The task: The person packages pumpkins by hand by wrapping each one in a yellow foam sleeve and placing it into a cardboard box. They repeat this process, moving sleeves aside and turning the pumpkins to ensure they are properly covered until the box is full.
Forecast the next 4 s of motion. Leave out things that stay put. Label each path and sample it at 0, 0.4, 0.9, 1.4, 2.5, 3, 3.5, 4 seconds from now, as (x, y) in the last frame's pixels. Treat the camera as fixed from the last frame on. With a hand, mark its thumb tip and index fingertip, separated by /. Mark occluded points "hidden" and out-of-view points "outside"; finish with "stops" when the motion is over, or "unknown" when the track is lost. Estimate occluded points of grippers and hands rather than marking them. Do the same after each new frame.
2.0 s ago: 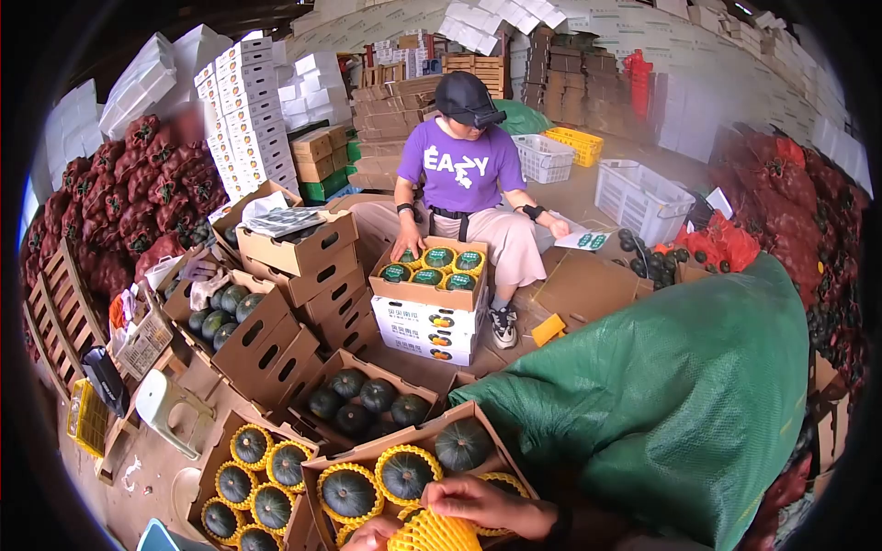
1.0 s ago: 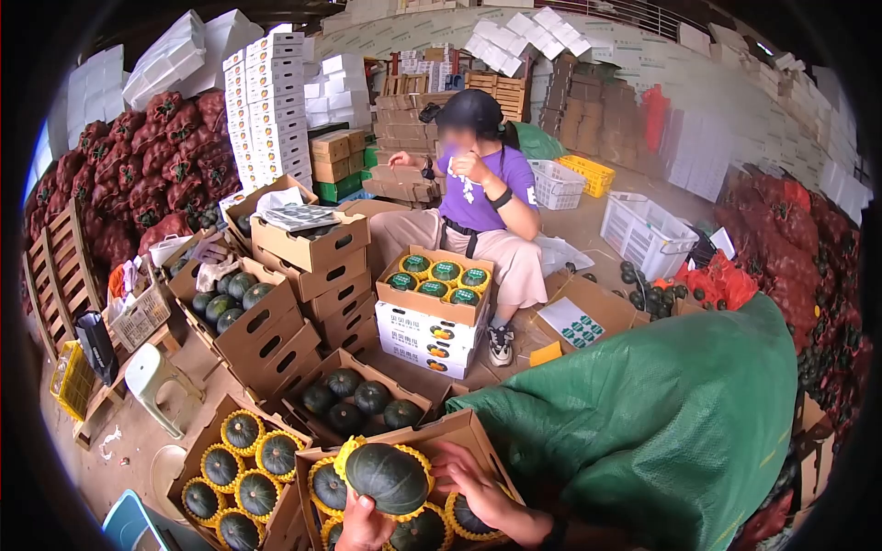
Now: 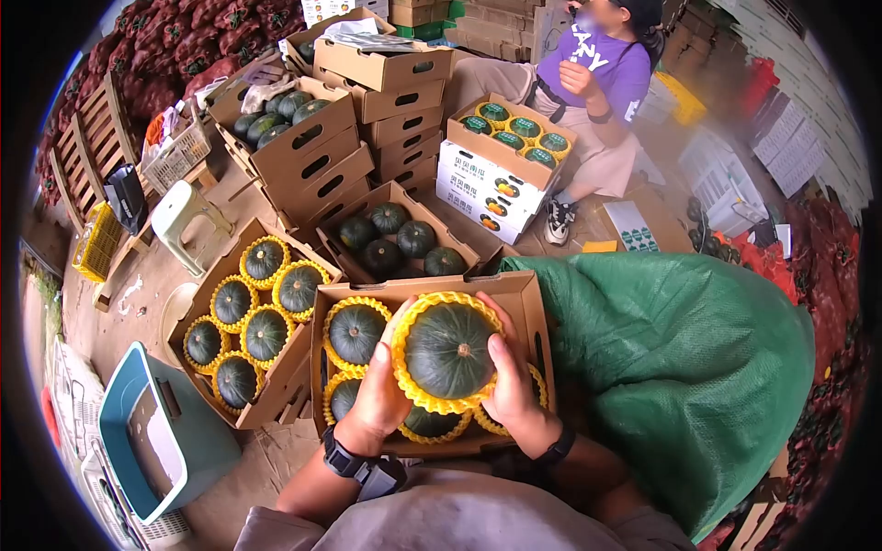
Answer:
cardboard box of sleeved pumpkins: (433, 365) (433, 365) (433, 365) (437, 367) (238, 292) stops
green pumpkin: (449, 351) (520, 321) (493, 317) (506, 325) (291, 265) stops
yellow foam sleeve: (446, 353) (524, 320) (491, 316) (509, 326) (290, 268) stops
large green woven sack: (668, 379) (668, 379) (668, 379) (668, 379) (668, 379) (668, 379) (723, 372) (709, 351)
left hand: (398, 347)/(419, 308) (463, 338)/(463, 304) (461, 357)/(456, 313) (327, 409)/(323, 375) (154, 398)/(134, 376) unknown
right hand: (475, 344)/(476, 299) (530, 344)/(527, 274) (486, 356)/(472, 304) (554, 387)/(540, 361) (591, 379)/(578, 371) unknown

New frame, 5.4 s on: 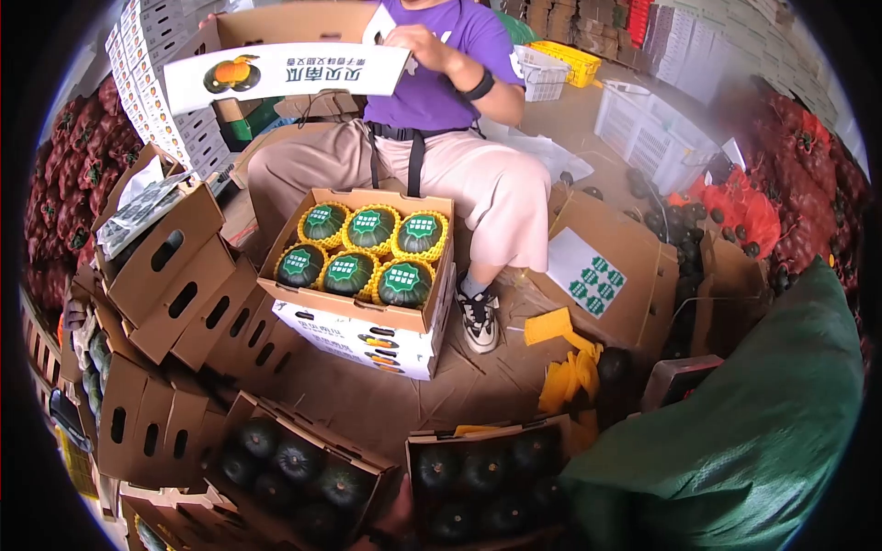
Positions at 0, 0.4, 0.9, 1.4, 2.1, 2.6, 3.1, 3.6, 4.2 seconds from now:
cardboard box of pumpkins: (489, 489) (485, 548) hidden outside outside outside outside outside outside
large green woven sack: (730, 434) (730, 434) (730, 434) (730, 434) (739, 482) outside stops
green pumpkin: (535, 452) (538, 497) outside outside hidden outside outside hidden hidden
green pumpkin: (551, 496) outside hidden hidden hidden hidden hidden hidden hidden
green pumpkin: (507, 514) outside hidden hidden hidden hidden hidden hidden hidden
green pumpkin: (485, 466) (486, 532) hidden hidden hidden hidden hidden hidden hidden
left hand: (408, 477)/(432, 482) outside/(391, 533) unknown
right hand: (390, 44)/(398, 31) (553, 379)/(548, 367) outside outside (622, 496)/(619, 462) outside/(546, 529) outside unknown

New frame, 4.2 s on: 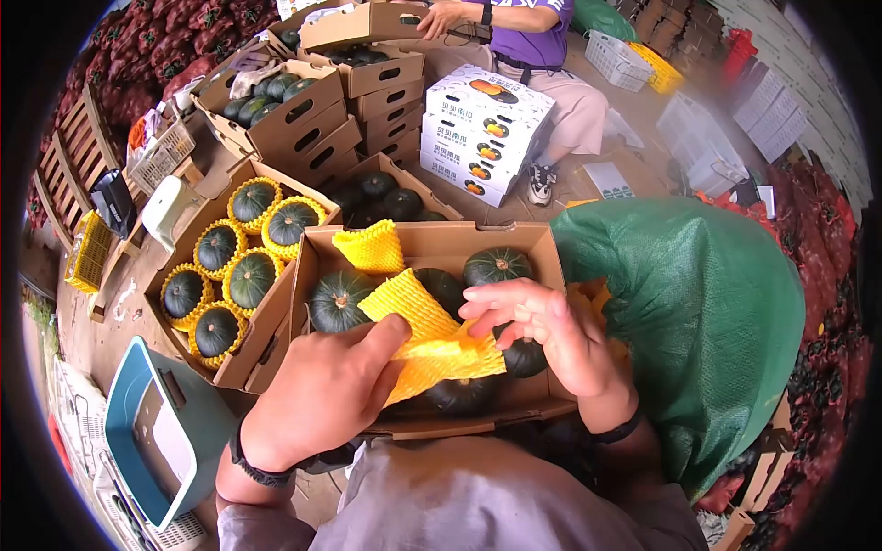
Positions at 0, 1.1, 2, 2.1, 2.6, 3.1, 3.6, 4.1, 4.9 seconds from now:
green pumpkin: (499, 271) hidden (483, 281) (487, 277) (443, 310) (364, 257) (381, 253) (383, 255) (462, 317)
yellow foam sleeve: (444, 358) (543, 310) (427, 294) (426, 291) (400, 221) (405, 326) (407, 324) (418, 322) (471, 260)
left hand: (399, 370)/(399, 339) (482, 305)/(487, 234) (431, 284)/(416, 245) (448, 294)/(414, 241) (381, 351)/(442, 268) (312, 292)/(362, 239) (332, 277)/(373, 240) (340, 283)/(372, 241) (444, 371)/(409, 261)
right hand: (550, 295)/(476, 297) (622, 291)/(555, 249) (494, 315)/(478, 253) (488, 308)/(484, 235) (496, 295)/(452, 278) (495, 303)/(492, 291) (497, 286)/(507, 278) (497, 286)/(496, 278) (529, 299)/(547, 276)

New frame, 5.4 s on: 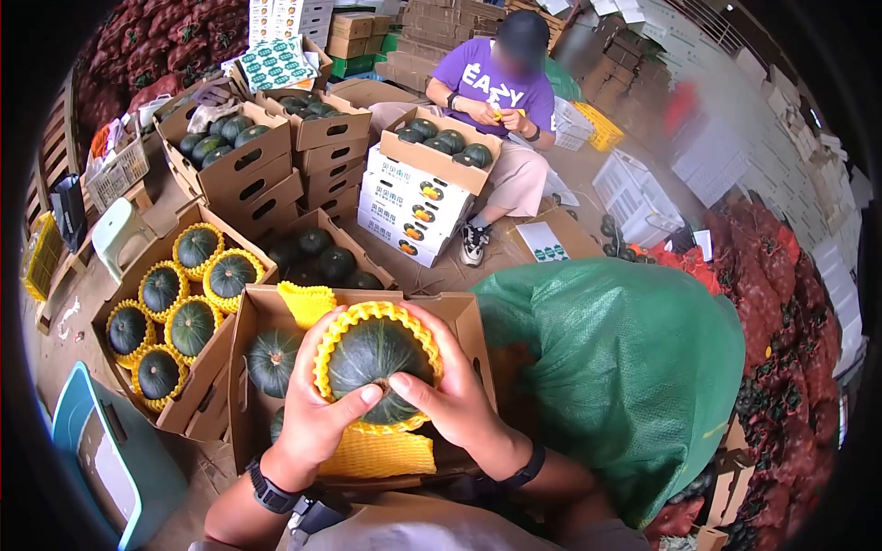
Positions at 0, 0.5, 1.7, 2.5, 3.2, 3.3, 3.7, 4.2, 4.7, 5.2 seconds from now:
green pumpkin: (378, 366) (401, 370) (432, 343) stops
green pumpkin: hidden hidden hidden hidden (449, 430) (459, 434) (452, 427) (439, 407) (426, 409) (424, 391)
yellow foam sleeve: (378, 358) (394, 370) (430, 341) stops
yellow foam sleeve: (379, 452) (379, 452) (497, 377) (474, 446) (455, 420) (460, 419) (452, 430) (441, 404) (427, 405) (424, 381)
left hand: (381, 392)/(343, 313) (362, 415)/(367, 340) (490, 430)/(478, 353) (446, 474)/(470, 418) (440, 401)/(459, 378) (431, 385)/(459, 380) (434, 385)/(425, 341) (409, 380)/(425, 360) (402, 373)/(416, 357) (405, 397)/(393, 327)
right hand: (391, 373)/(403, 305) (402, 426)/(395, 304) (505, 381)/(507, 347) (537, 394)/(528, 378) (506, 417)/(495, 376) (520, 393)/(493, 378) (508, 386)/(512, 367) (465, 411)/(478, 350) (432, 439)/(454, 344) (455, 413)/(481, 335)

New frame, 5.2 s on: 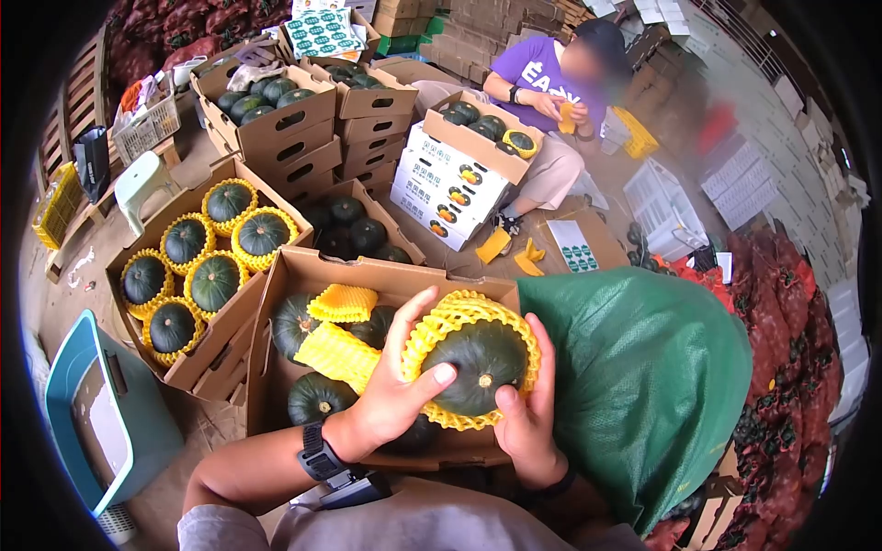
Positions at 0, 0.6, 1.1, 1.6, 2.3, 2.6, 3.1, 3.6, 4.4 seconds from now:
green pumpkin: (475, 365) (542, 375) (463, 401) hidden hidden hidden hidden hidden hidden
green pumpkin: (411, 434) (411, 434) (411, 434) (411, 434) (411, 434) (411, 434) (411, 434) (408, 422) (405, 403)
yellow foam sleeve: (471, 355) (552, 372) (450, 402) hidden hidden hidden (465, 423) stops
yellow foam sleeve: (339, 357) (339, 357) (339, 357) (437, 398) (442, 450) (478, 335) (482, 412) (390, 432) (403, 399)
left hand: (454, 370)/(441, 298) (491, 429)/(492, 390) (397, 432)/(426, 398) (431, 408)/(424, 383) (453, 444)/(425, 416) (493, 428)/(487, 360) (430, 366)/(449, 378) (420, 395)/(392, 400) (384, 379)/(408, 337)
right hand: (499, 391)/(527, 316) (574, 405)/(563, 309) (450, 435)/(437, 384) (487, 376)/(452, 356) (483, 424)/(459, 413) (516, 355)/(528, 339) (574, 382)/(518, 348) (412, 419)/(394, 393) (448, 387)/(434, 348)

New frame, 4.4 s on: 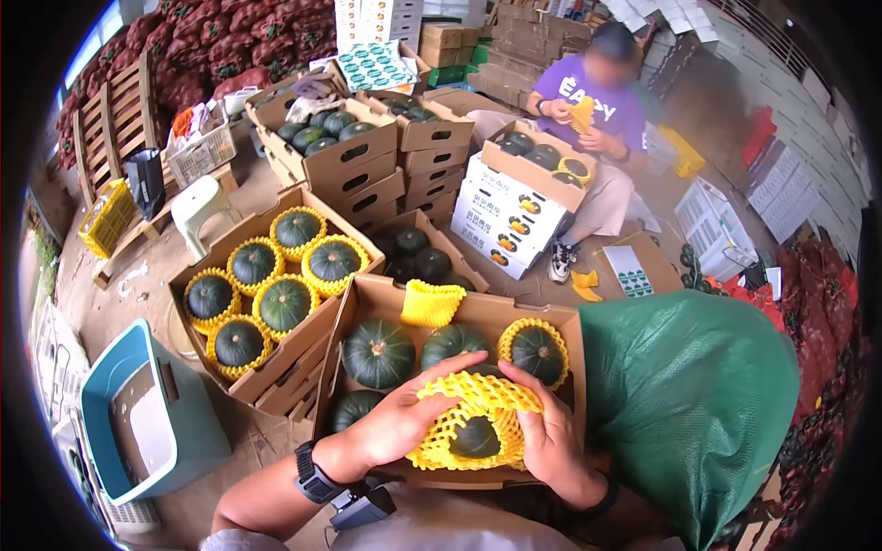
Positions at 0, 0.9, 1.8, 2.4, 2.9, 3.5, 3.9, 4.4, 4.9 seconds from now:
green pumpkin: (477, 420) (494, 407) (457, 438) stops
green pumpkin: (455, 350) (455, 350) (455, 350) (455, 350) (455, 350) (455, 350) (461, 357) (488, 348) (511, 385)
yellow foam sleeve: (475, 416) (489, 406) (453, 437) stops
yellow foam sleeve: (431, 303) (431, 303) (442, 361) (570, 350) (551, 416) (498, 471) (466, 384) (489, 363) (512, 405)
left hand: (462, 396)/(483, 359) (455, 439)/(456, 352) (441, 336)/(450, 318) (565, 456)/(582, 377) (528, 441)/(535, 358) (513, 470)/(487, 448) (435, 344)/(434, 305) (474, 341)/(484, 290) (464, 332)/(472, 315)
right hand: (519, 404)/(508, 368) (551, 399)/(524, 345) (539, 383)/(504, 370) (569, 381)/(572, 355) (622, 391)/(575, 375) (545, 426)/(513, 416) (494, 416)/(501, 350) (530, 349)/(528, 302) (605, 345)/(567, 342)

